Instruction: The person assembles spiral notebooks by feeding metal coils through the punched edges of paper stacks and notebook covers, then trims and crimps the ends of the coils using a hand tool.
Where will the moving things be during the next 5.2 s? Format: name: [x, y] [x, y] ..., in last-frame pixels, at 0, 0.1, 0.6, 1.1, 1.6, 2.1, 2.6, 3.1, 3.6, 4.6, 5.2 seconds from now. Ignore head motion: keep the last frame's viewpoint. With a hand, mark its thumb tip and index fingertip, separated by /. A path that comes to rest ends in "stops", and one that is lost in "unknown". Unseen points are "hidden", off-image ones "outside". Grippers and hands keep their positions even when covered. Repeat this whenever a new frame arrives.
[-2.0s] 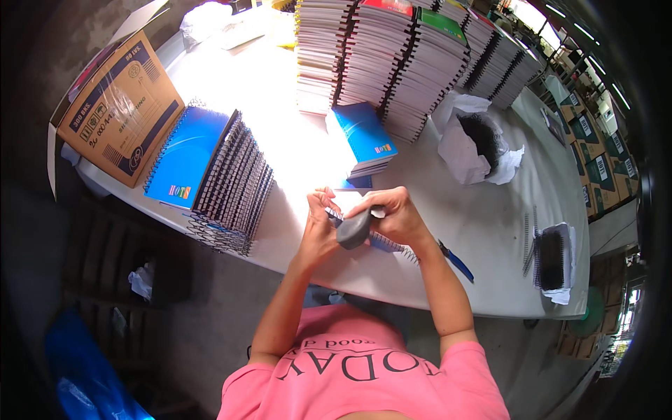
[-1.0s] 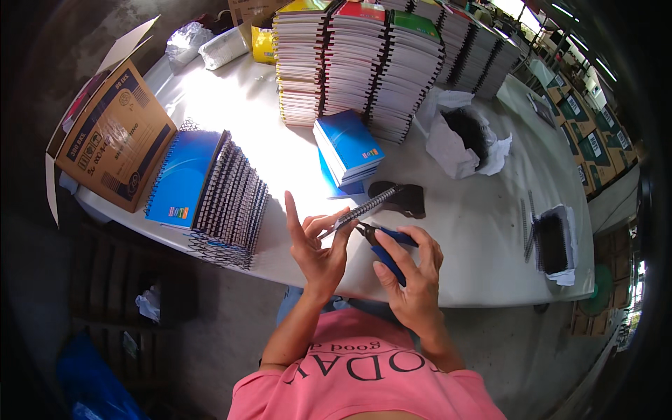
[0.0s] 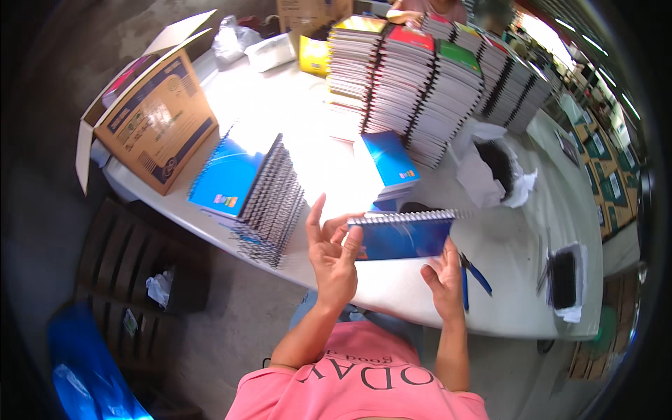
blue notebook: [404, 237] [397, 236] [323, 80] [237, 160] stops
blue notebook: [390, 159] [390, 159] [390, 159] [390, 159] [395, 158] [403, 156] [393, 248] [378, 246] [382, 242] [397, 232] [400, 241]
metal spiral coil: [408, 216] [400, 213] [341, 192] [265, 166] stops
metal spiral coil: hidden hidden hidden hidden hidden hidden [541, 252] [435, 251] [433, 251] [438, 249] [443, 260]
left hand: [359, 229]/[320, 196] [347, 247]/[297, 205] [182, 200]/[168, 179] [197, 197]/[198, 167] [144, 288]/[126, 249] [373, 192]/[353, 165] [379, 240]/[406, 230] [410, 263]/[396, 239] [410, 260]/[399, 241] [418, 248]/[409, 228] [415, 255]/[396, 231]
right hand: [422, 264]/[438, 232] [417, 242]/[430, 209] [296, 39]/[286, 3] [270, 100]/[269, 90] [407, 159]/[422, 154] [416, 167]/[426, 164] [538, 254]/[550, 244] [434, 256]/[432, 240] [427, 255]/[422, 250] [430, 246]/[434, 231] [439, 225]/[432, 206]

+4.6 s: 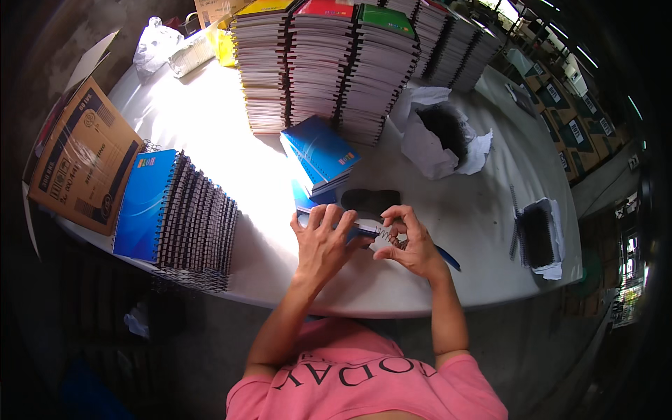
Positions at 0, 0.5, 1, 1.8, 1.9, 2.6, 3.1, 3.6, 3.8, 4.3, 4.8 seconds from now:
dark rubber pad: [371, 201] [364, 199] [374, 221] [379, 219] [381, 236] [369, 198] [375, 210] stops
blue-handled pliers: [448, 258] [448, 258] [448, 258] [448, 258] [448, 258] [448, 258] [408, 279] [365, 292] [408, 266] [450, 262] [450, 262]
blue notebook: [341, 226] [346, 235] [346, 238] [352, 241] [346, 239] [356, 238] [354, 228] [362, 226] [350, 230] [298, 240] [138, 209]
metal spiral coil: [388, 237] [398, 248] [392, 249] [377, 246] [386, 252] [362, 231] [366, 224] [373, 229] [350, 224] [262, 220] [84, 237]
left hand: [368, 237]/[352, 219] [365, 246]/[339, 226] [360, 248]/[340, 227] [360, 245]/[325, 209] [360, 246]/[322, 207] [346, 231]/[318, 211] [348, 240]/[338, 236] [350, 248]/[347, 243] [333, 235]/[314, 214] [221, 305]/[192, 269] [121, 247]/[113, 218]
right hand: [379, 236]/[381, 219] [388, 206]/[376, 188] [388, 224]/[375, 217] [374, 226]/[364, 215] [372, 231]/[364, 219] [393, 206]/[389, 180] [396, 284]/[404, 257] [376, 289]/[360, 269] [401, 272]/[412, 246] [351, 229]/[362, 175] [170, 158]/[180, 133]

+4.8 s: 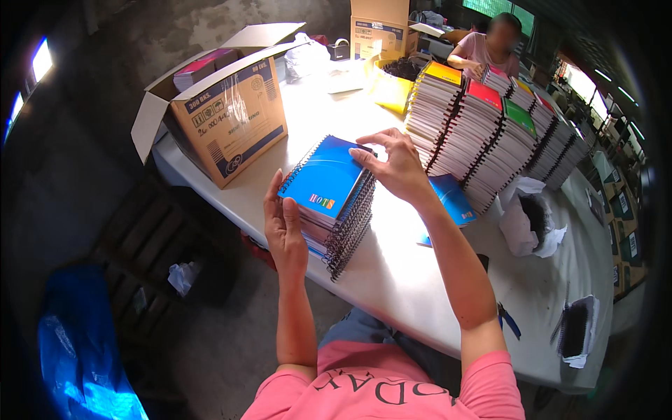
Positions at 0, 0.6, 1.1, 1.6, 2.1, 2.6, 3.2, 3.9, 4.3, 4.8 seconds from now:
dark rubber pad: [483, 262] [483, 262] [483, 262] [483, 262] [483, 262] [483, 262] [483, 262] [487, 303] [468, 280] [462, 304]
blue notebook: [452, 199] [460, 196] [449, 283] [430, 283] [427, 283] [429, 281] [436, 284] [437, 288] [441, 289] [434, 283]
metal spiral coil: [303, 164] [322, 159] hidden hidden hidden hidden hidden hidden hidden hidden
metal spiral coil: hidden hidden hidden [559, 319] [481, 292] [473, 296] [459, 298] [466, 303] [470, 307] [474, 320]
left hand: [288, 197]/[281, 172] [299, 276]/[256, 248] [432, 277]/[442, 275] [438, 300]/[435, 274] [443, 297]/[434, 281] [447, 301]/[437, 281] [446, 297]/[439, 277] [444, 299]/[432, 283] stops
right hand: [355, 155]/[362, 141] [461, 201]/[476, 195] [543, 294]/[561, 286] [571, 314]/[572, 308] [473, 292]/[475, 282] [461, 303]/[466, 290] [459, 305]/[453, 292] [475, 299]/[477, 289] [469, 281]/[466, 270] [460, 295]/[457, 290]

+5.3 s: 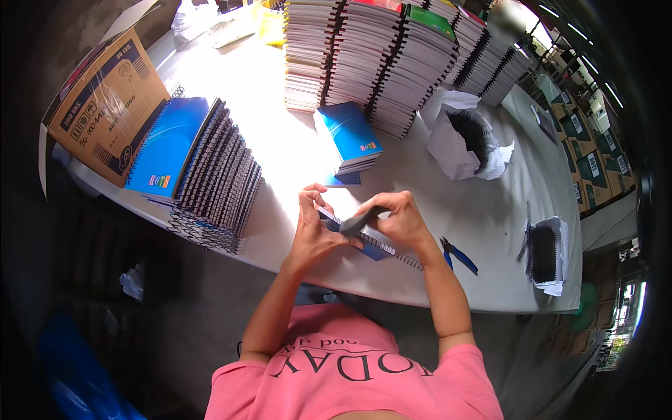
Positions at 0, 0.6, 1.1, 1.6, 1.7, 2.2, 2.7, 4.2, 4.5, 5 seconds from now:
dark rubber pad: [360, 220] [378, 197] stops
blue-handled pliers: [456, 255] [456, 255] [390, 257] [376, 277] [403, 263] [458, 263] stops
blue notebook: [362, 240] [356, 232] [366, 209] [367, 212] [366, 207] [352, 229] [249, 35] [170, 140] stops
blue notebook: [349, 131] [349, 131] [349, 131] [349, 131] [349, 131] [349, 131] [349, 131] [369, 132] [360, 199] [333, 228]
metal spiral coil: [379, 245] [369, 221] [375, 205] [380, 214] [373, 203] [360, 192] [200, 40] [196, 144] stops
left hand: [363, 240]/[322, 202] [339, 220]/[329, 209] [357, 226]/[343, 225] [372, 234]/[361, 229] [359, 222]/[344, 217] [273, 234]/[262, 216] [98, 194]/[85, 176] [308, 234]/[269, 184] [326, 198]/[331, 191] [354, 236]/[335, 210]
right hand: [370, 223]/[359, 213] [437, 247]/[462, 216] [382, 273]/[388, 245] [398, 275]/[377, 262] [399, 271]/[402, 245] [440, 242]/[431, 194] outside [375, 141]/[392, 134] [389, 234]/[411, 199] [529, 241]/[534, 238]

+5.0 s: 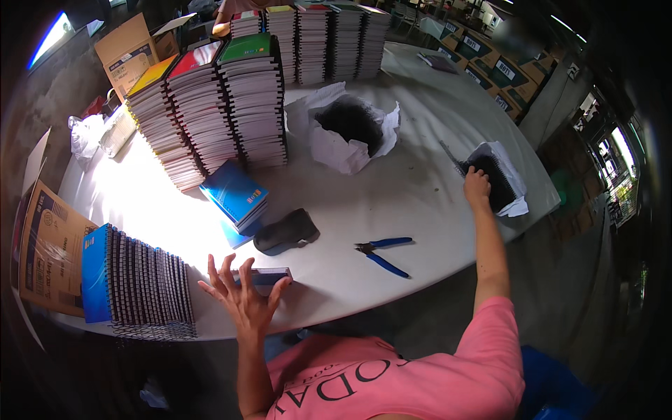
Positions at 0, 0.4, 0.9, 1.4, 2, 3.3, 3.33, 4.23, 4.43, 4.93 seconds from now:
dark rubber pad: [287, 232] [287, 232] [287, 232] [287, 232] [287, 232] [306, 236] [309, 248] [252, 261] [266, 238] [280, 249]
blue-handled pliers: [382, 252] [382, 252] [382, 252] [382, 252] [382, 252] [382, 252] [382, 252] [382, 252] [382, 252] [361, 268]
blue notebook: [262, 278] [260, 278] [260, 276] [263, 275] [271, 273] [277, 276] [276, 275] [277, 273] [276, 269] [267, 264]
metal spiral coil: [462, 168] [457, 167] [315, 257] [303, 264] [302, 268] [312, 271] [311, 270] [290, 268] [277, 261] [274, 251]
left hand: [282, 276]/[252, 264] [290, 275]/[263, 265] [294, 272]/[268, 268] [297, 272]/[270, 266] [292, 277]/[265, 259] [284, 279]/[251, 270] [284, 278]/[249, 268] [283, 277]/[230, 259] [270, 270]/[232, 260] [260, 272]/[206, 259]
right hand: [472, 178]/[474, 173] [464, 168]/[459, 143] [303, 265]/[295, 254] [299, 270]/[286, 263] [305, 269]/[297, 266] [292, 247]/[279, 245] [292, 247]/[278, 246] [261, 252]/[249, 248] [289, 237]/[275, 219] [358, 283]/[358, 258]

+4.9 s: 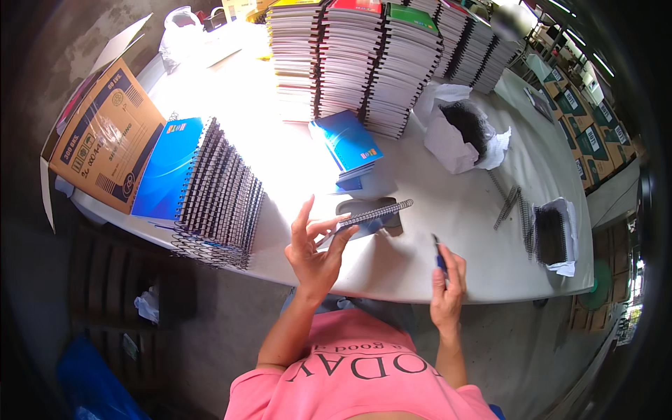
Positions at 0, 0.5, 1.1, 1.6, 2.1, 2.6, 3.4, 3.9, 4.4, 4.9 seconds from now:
blue-handled pliers: [441, 260] [380, 272] [457, 254] stops
blue notebook: [362, 223] [364, 216] [352, 223] [160, 159] [165, 170] stops
blue notebook: [348, 141] [348, 141] [348, 141] [348, 141] [347, 141] [325, 196] [345, 245] [345, 247] [352, 243] [359, 243]
metal spiral coil: [375, 213] [371, 212] [357, 195] [132, 147] [140, 167] stops
metal spiral coil: hidden hidden hidden hidden hidden hidden [520, 171] [393, 247] [408, 249] [395, 249]
left hand: [351, 228]/[305, 195] [351, 239]/[297, 208] [292, 232]/[254, 202] [120, 203]/[100, 195] [119, 319]/[97, 286] [316, 209]/[314, 193] [374, 250]/[349, 240] [374, 254]/[351, 240] [380, 251]/[354, 234] [374, 254]/[362, 229]
right hand: [429, 274]/[438, 251] [377, 281]/[369, 251] [415, 246]/[430, 209] [173, 112]/[177, 92] [358, 147]/[369, 140] [358, 233]/[370, 201] [531, 148]/[533, 129] [389, 251]/[382, 237] [391, 254]/[382, 239] [399, 249]/[393, 242]

